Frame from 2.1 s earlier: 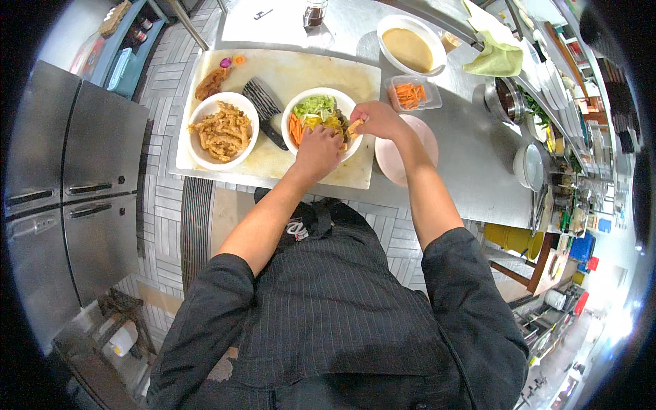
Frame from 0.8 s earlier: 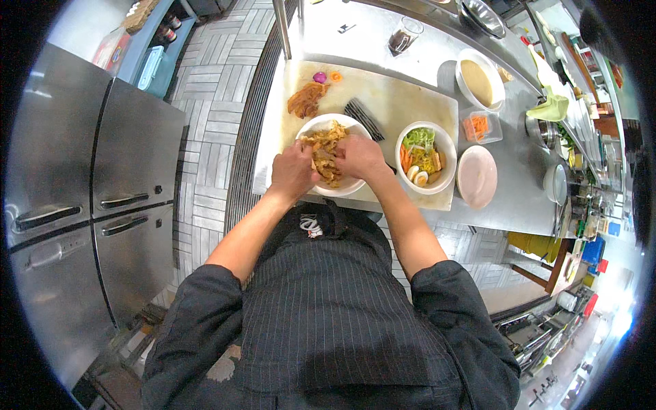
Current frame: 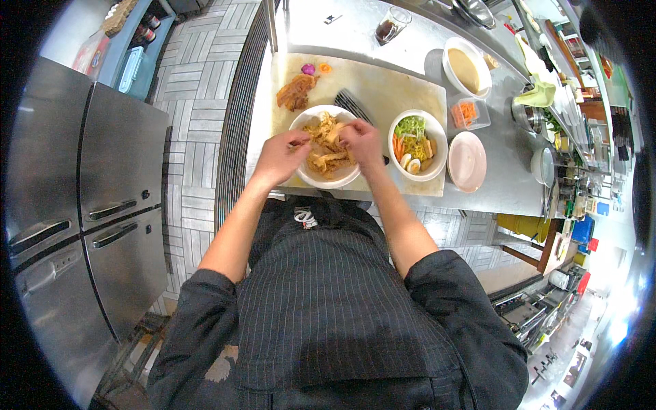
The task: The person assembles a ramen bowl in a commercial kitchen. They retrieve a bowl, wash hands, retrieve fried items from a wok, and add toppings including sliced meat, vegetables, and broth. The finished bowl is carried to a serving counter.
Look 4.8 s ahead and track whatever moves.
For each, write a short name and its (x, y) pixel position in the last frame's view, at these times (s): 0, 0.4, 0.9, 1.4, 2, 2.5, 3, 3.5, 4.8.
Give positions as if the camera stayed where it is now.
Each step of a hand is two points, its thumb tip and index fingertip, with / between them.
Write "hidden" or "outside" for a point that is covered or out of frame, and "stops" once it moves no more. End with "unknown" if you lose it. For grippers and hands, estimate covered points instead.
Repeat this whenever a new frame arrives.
white bowl of fried strips: (327, 147) (327, 147) (327, 147) (327, 147) (327, 147) (327, 147) (324, 154) (370, 156) (380, 187)
golden fried strip: (335, 132) (385, 138) (455, 137) (433, 153) stops
golden fried strip: hidden hidden hidden (413, 158) (428, 167) stops
left hand: (305, 146)/(307, 139) (323, 149)/(320, 149) (325, 135)/(320, 130) (395, 158)/(398, 144) (312, 176)/(304, 164) (257, 215)/(251, 209) (295, 172)/(298, 171) (328, 169)/(328, 166) (342, 200)/(346, 197)
right hand: (339, 131)/(340, 130) (392, 132)/(384, 130) (431, 138)/(430, 141) (416, 142)/(416, 140) (448, 150)/(448, 150) (433, 139)/(433, 140) (391, 162)/(393, 164) (368, 147)/(370, 143) (425, 125)/(426, 124)

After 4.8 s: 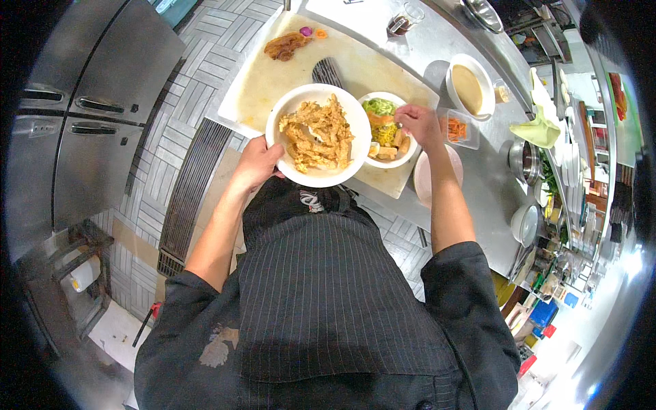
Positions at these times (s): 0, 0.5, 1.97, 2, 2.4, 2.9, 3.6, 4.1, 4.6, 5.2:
white bowl of fried strips: (318, 135) (310, 127) (406, 147) (411, 149) (439, 166) (432, 189) (473, 197) (485, 206) stops
left hand: (283, 146)/(290, 148) (275, 135)/(281, 134) (364, 153)/(363, 148) (370, 155)/(369, 149) (418, 171)/(409, 161) (426, 181)/(432, 165) (312, 188)/(310, 184) (269, 121)/(268, 117) (277, 45)/(269, 27) (279, 57)/(272, 45)
right hand: (401, 111)/(404, 112) (321, 126)/(321, 105) (440, 158)/(440, 149) (441, 162)/(438, 155) (451, 183)/(443, 187) (431, 208)/(424, 210) (463, 214)/(457, 213) (446, 185)/(440, 193) (417, 141)/(418, 143) (400, 159)/(407, 154)

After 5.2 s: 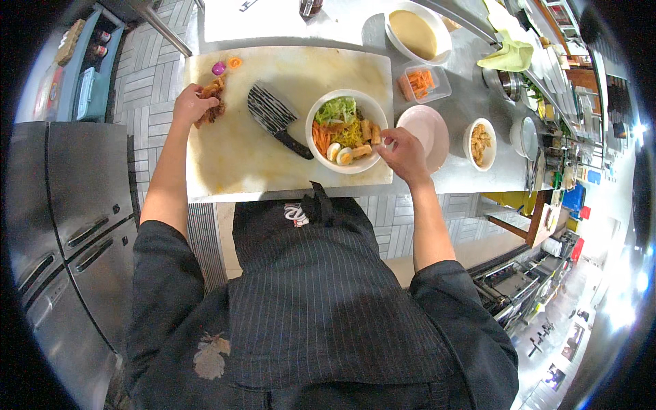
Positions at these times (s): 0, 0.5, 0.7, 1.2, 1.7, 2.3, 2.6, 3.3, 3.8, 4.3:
left hand: (213, 101)/(200, 92) (215, 100)/(204, 90) (213, 104)/(202, 94) (214, 127)/(201, 120) (307, 329)/(305, 330) (244, 386)/(243, 384) outside/(217, 408) outside outside unknown
right hand: (379, 145)/(383, 136) (366, 127)/(368, 123) (379, 122)/(379, 118) (347, 175)/(351, 175) (314, 268)/(309, 261) (177, 380)/(173, 374) outside (160, 402)/(159, 401) (191, 374)/(192, 370) (235, 351)/(238, 351)

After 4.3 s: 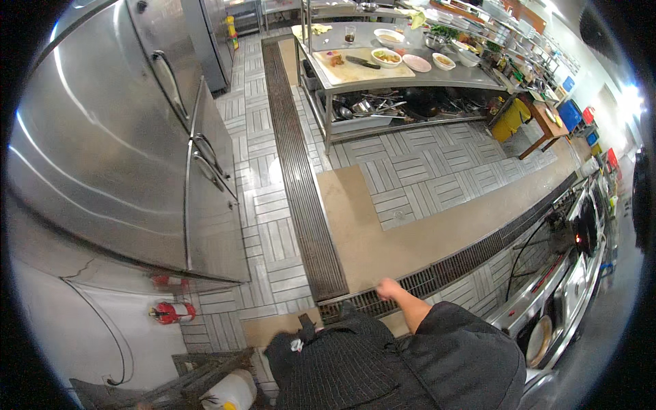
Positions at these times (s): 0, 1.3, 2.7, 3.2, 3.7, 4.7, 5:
portion of sliced meat: (358, 50) (358, 50) (358, 50) (361, 59) (372, 46) (388, 41) (385, 50)
clear plastic wrap: (357, 50) (357, 50) (357, 50) (360, 59) (370, 45) (380, 39) (357, 39)
small white scrap: hidden hidden (349, 69) hidden hidden hidden (364, 46)
right hand: (378, 290)/(381, 295) (371, 66)/(365, 59) (374, 63)/(373, 60) (366, 70)/(368, 65) (376, 51)/(377, 52) (382, 38)/(380, 39) (389, 50)/(385, 50)

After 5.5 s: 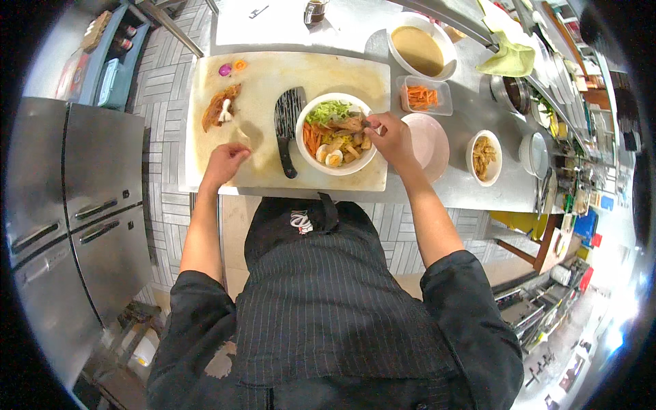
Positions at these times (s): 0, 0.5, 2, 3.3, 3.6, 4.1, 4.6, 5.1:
clear plastic wrap: (242, 139) (242, 153) stops
small white scrap: (226, 111) (248, 122) hidden (247, 122) stops
large white bowl of broth: (420, 47) (420, 47) (420, 47) (420, 54) (417, 52) (401, 82) (391, 91) (389, 92)
browned bacon slices: (219, 108) (219, 108) (233, 104) stops
left hand: (247, 153)/(248, 153) (236, 125)/(237, 119) (230, 110)/(227, 94) (383, 37)/(379, 38) (376, 35)/(375, 31) (352, 59)/(357, 51) (340, 71)/(345, 62) (337, 74)/(343, 64)
right hand: (369, 132)/(369, 121) (354, 130)/(352, 116) (245, 120)/(250, 111) (448, 71)/(446, 71) (452, 77)/(450, 78) (439, 119)/(436, 119) (429, 132)/(428, 131) (425, 134)/(426, 132)

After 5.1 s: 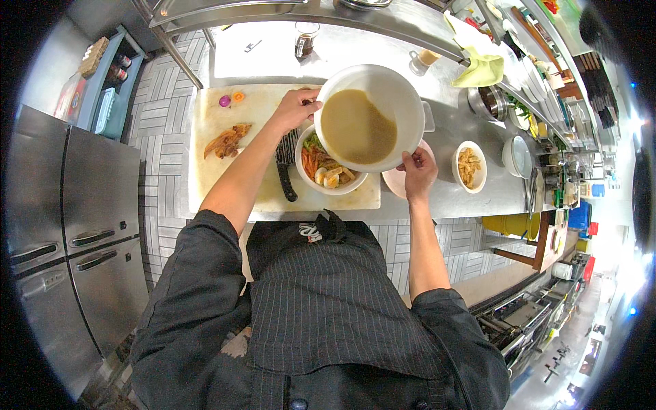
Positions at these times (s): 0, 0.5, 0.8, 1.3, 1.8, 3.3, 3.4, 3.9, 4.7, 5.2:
large white bowl of broth: (369, 118) (371, 117) (371, 116) (374, 113) (377, 111) (377, 102) (378, 93) (381, 69) (366, 61) (366, 61)
left hand: (322, 105)/(326, 95) (323, 105)/(328, 94) (323, 105)/(328, 93) (327, 102)/(331, 90) (328, 100)/(331, 88) (331, 86)/(334, 83) (333, 77)/(336, 75) (340, 60)/(339, 59) (223, 154)/(218, 139) (224, 157)/(220, 140)
right hand: (406, 152)/(407, 150) (408, 152)/(409, 149) (409, 152)/(409, 148) (411, 150)/(412, 148) (412, 148)/(413, 147) (419, 128)/(416, 128) (419, 116)/(416, 115) (410, 83)/(408, 82) (276, 112)/(278, 112) (236, 139)/(243, 134)

